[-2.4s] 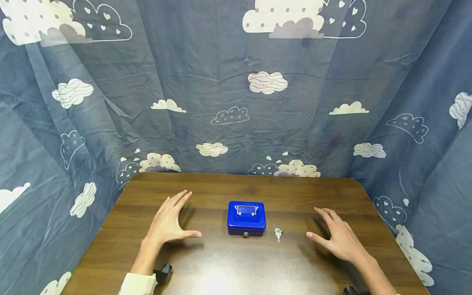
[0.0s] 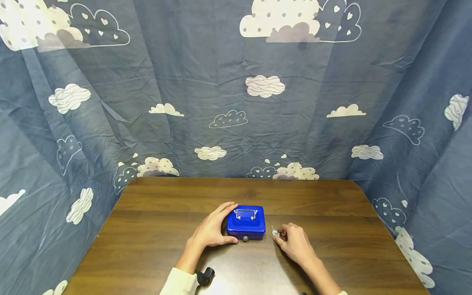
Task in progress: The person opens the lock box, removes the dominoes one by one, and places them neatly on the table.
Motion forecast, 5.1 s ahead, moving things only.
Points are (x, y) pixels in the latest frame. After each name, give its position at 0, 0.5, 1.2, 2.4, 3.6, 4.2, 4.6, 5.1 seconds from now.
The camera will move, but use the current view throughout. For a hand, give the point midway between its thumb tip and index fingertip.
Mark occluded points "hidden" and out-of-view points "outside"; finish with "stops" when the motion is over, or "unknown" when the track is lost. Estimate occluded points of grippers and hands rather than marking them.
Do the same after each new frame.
small silver keys on a ring: (276, 234) (275, 232) (273, 229) (274, 228) (264, 230) (253, 233) stops
left hand: (245, 221) (243, 222) (243, 220) (240, 213) stops
right hand: (282, 235) (282, 233) (280, 231) (280, 229) (269, 232) (261, 236) (259, 236) (258, 234)

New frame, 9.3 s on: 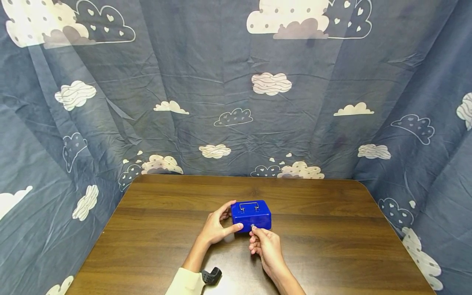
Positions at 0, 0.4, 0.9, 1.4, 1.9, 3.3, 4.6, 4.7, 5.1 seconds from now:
small silver keys on a ring: (253, 228) (253, 228) (253, 230) (253, 234) (251, 238) (251, 243) stops
right hand: (258, 230) (258, 229) (266, 227) (272, 222) (272, 225) (276, 221) stops

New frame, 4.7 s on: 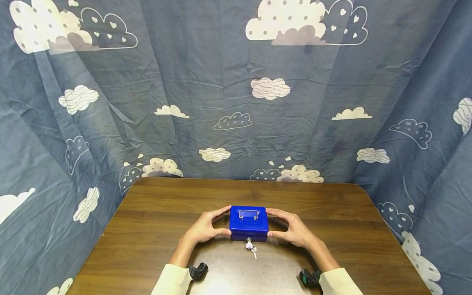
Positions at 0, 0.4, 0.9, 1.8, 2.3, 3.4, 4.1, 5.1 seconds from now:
left hand: (238, 219) (238, 217) (238, 212) (238, 205) (238, 200) (238, 191) (236, 196) (241, 218)
right hand: (273, 222) (273, 220) (274, 216) (273, 208) (273, 202) (273, 194) (274, 196) (260, 213)

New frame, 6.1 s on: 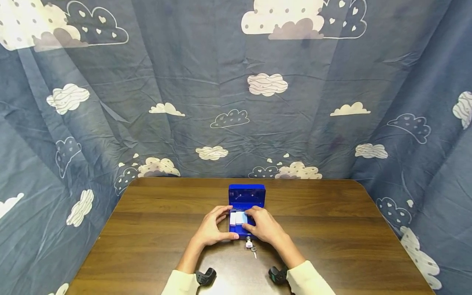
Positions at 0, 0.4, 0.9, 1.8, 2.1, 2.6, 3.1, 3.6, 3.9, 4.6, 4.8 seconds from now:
light blue domino: (244, 218) (244, 219) (244, 219) (248, 217) (252, 216) (259, 216) (265, 216) (269, 217) (270, 219) stops
right hand: (250, 219) (250, 221) (250, 219) (253, 218) (258, 216) (264, 217) (270, 216) (275, 217) (276, 219) stops

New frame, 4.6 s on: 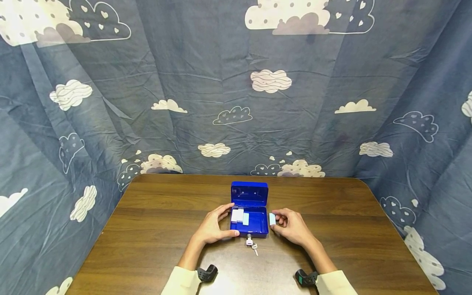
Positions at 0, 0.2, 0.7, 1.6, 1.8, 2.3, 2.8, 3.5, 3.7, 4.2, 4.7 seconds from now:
right hand: (278, 219) (278, 220) (278, 221) (278, 219) (277, 218) (271, 214) (263, 214) (255, 215) (254, 216) (253, 219) (252, 220)

